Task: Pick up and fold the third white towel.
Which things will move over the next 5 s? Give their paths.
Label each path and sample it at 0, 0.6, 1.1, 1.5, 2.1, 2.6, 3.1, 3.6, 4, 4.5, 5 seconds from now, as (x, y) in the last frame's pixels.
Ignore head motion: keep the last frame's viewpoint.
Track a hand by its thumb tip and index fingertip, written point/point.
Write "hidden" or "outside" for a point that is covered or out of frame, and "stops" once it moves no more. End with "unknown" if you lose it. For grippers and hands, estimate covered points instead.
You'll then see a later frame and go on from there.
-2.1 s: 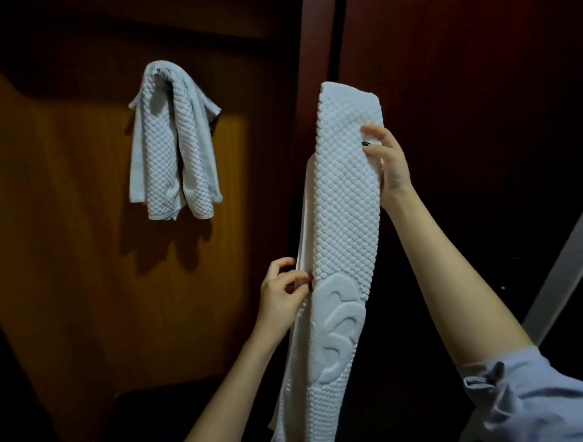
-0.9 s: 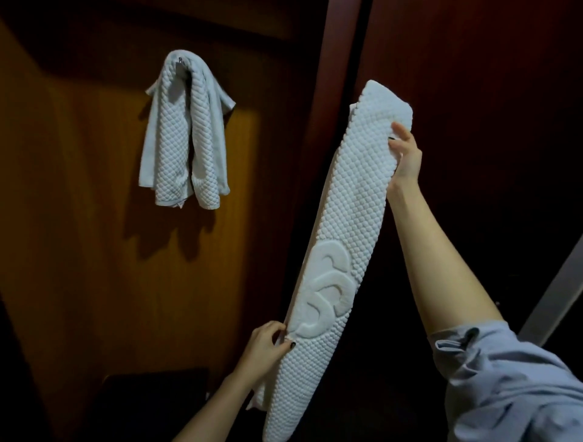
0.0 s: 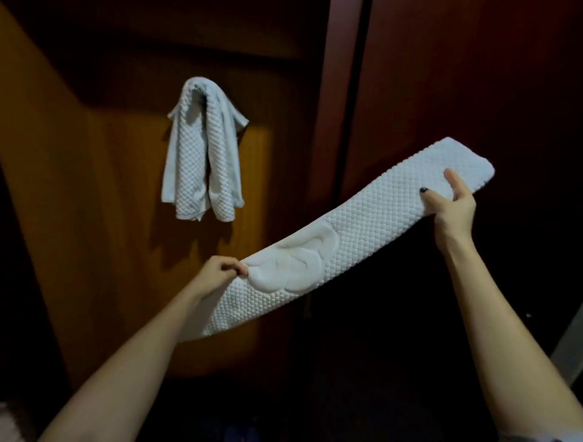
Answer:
white waffle-textured towel with embossed logo: (319, 248) (210, 171) (158, 94) (160, 55) (196, 78) (201, 79) (187, 74) (185, 77) (191, 69) (203, 71) (204, 74)
left hand: (232, 276)/(246, 276) (104, 166)/(116, 168) (52, 77)/(63, 77) (71, 30)/(77, 28) (138, 75)/(142, 69) (162, 117)/(165, 115) (174, 148)/(165, 127) (172, 137)/(164, 114) (152, 103)/(153, 84) (167, 90)/(173, 72) (176, 120)/(169, 98)
right hand: (423, 191)/(443, 174) (321, 148)/(353, 122) (268, 76)/(298, 49) (269, 64)/(291, 52) (280, 90)/(283, 90) (268, 127)/(273, 130) (243, 102)/(235, 88) (222, 86)/(218, 71) (229, 74)/(228, 64) (246, 97)/(246, 86) (234, 113)/(234, 101)

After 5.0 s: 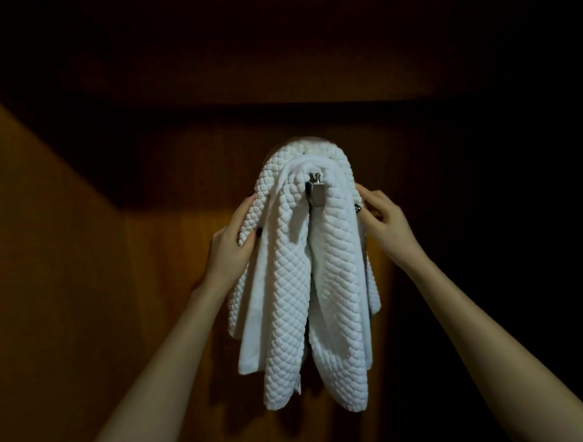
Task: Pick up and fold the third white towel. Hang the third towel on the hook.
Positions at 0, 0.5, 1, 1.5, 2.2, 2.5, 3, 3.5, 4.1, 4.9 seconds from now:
left hand: (259, 226)/(250, 193) (250, 260)/(245, 235) outside/(276, 395) outside unknown
right hand: (356, 203)/(352, 182) (375, 234)/(371, 210) outside/(374, 398) outside unknown

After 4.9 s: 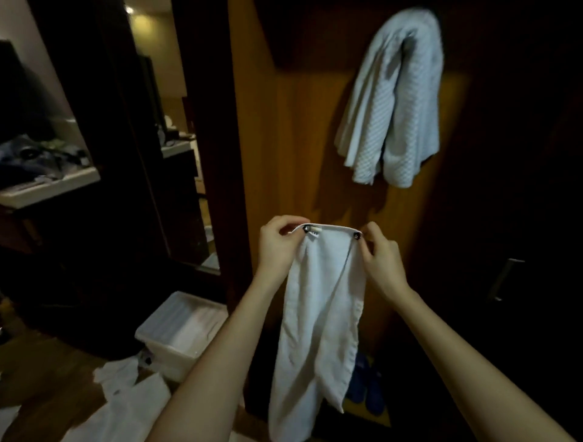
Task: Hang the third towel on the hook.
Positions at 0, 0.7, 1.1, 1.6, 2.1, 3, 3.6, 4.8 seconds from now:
smooth white towel with blue flower logo: (317, 324) (342, 260) (363, 293) (361, 305) (375, 310) (351, 278) (347, 272) (365, 297)
left hand: (304, 226)/(309, 221) (345, 135)/(347, 130) (331, 176)/(333, 170) (359, 204)/(363, 200) (378, 205)/(382, 197) (367, 175)/(373, 166) (335, 163)/(339, 155) (375, 195)/(374, 191)
right hand: (358, 236)/(362, 242) (413, 237)/(411, 241) (445, 223)/(445, 227) (388, 231)/(388, 219) (392, 207)/(400, 214) (391, 222)/(400, 222) (422, 204)/(427, 208) (411, 211)/(412, 206)

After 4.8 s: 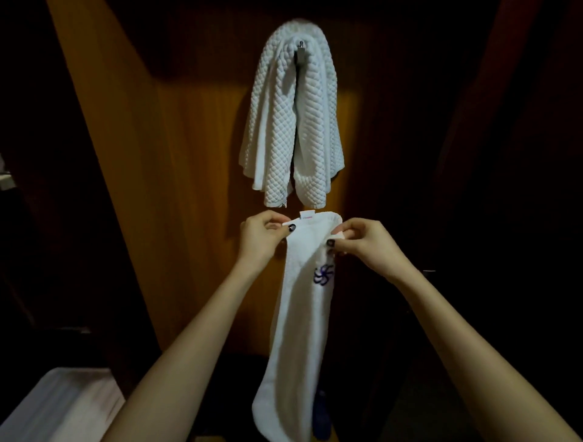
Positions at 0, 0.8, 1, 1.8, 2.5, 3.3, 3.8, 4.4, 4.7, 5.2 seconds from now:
smooth white towel with blue flower logo: (297, 333) (300, 330) (303, 321) (323, 296) (322, 272) (314, 286) (320, 291) (353, 283) (359, 283) (340, 286)
left hand: (291, 228)/(289, 224) (296, 210)/(298, 208) (301, 213)/(303, 202) (314, 209)/(314, 170) (329, 147)/(328, 128) (292, 214)/(289, 202) (305, 270)/(299, 253) (344, 292)/(339, 268) (343, 301)/(346, 293) (314, 275)/(330, 273)
right hand: (332, 244)/(332, 238) (300, 216)/(306, 217) (305, 207)/(313, 209) (341, 169)/(359, 131) (344, 239)/(353, 206) (343, 217)/(343, 194) (342, 231)/(348, 205) (369, 215)/(375, 194) (377, 210)/(383, 191) (393, 204)/(397, 188)

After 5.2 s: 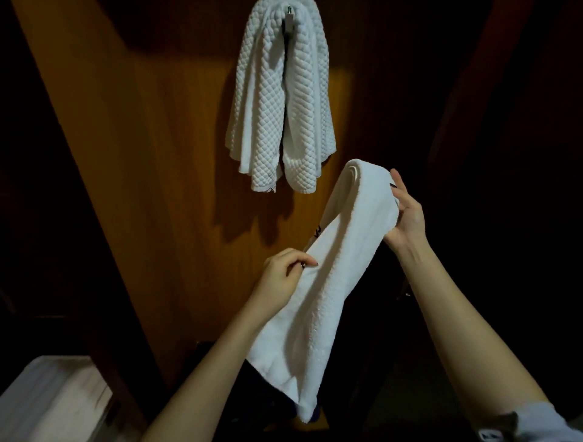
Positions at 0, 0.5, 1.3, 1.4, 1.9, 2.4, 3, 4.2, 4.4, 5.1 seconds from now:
smooth white towel with blue flower logo: (328, 273) (332, 253) (320, 241) (321, 238) (317, 211) (329, 220) (352, 230) (361, 252) (368, 260) (361, 263)
left hand: (302, 262)/(318, 261) (304, 296)/(307, 284) (245, 298)/(259, 296) (245, 300)/(260, 302) (270, 296)/(274, 307) (283, 303)/(282, 297) (292, 310)/(289, 303) (355, 284)/(349, 276) (352, 272)/(346, 274) (359, 240)/(345, 251)
right hand: (384, 188)/(389, 172) (376, 179)/(386, 160) (378, 187)/(391, 164) (374, 187)/(387, 164) (348, 161)/(362, 131) (360, 172)/(373, 144) (390, 180)/(406, 154) (388, 186)/(394, 164) (385, 188)/(389, 168) (379, 191)/(380, 171)

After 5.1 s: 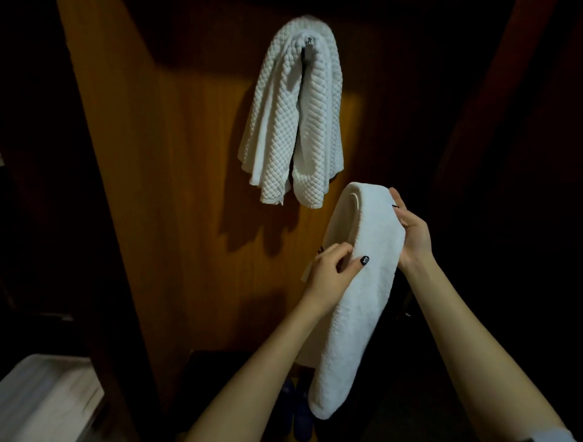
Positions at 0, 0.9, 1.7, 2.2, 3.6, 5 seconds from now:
smooth white towel with blue flower logo: (364, 278) (355, 279) (332, 195) (314, 71) (285, 6) (305, 12)
left hand: (364, 255)/(350, 266) (334, 279)/(332, 276) (282, 188)/(303, 185) (254, 73)/(250, 69) (247, 2)/(248, 7) (261, 63)/(265, 41)
right hand: (384, 210)/(386, 191) (401, 197)/(415, 174) (428, 173)/(442, 161) (409, 71)/(410, 56) (366, 3)/(364, 14) (348, 89)/(342, 66)

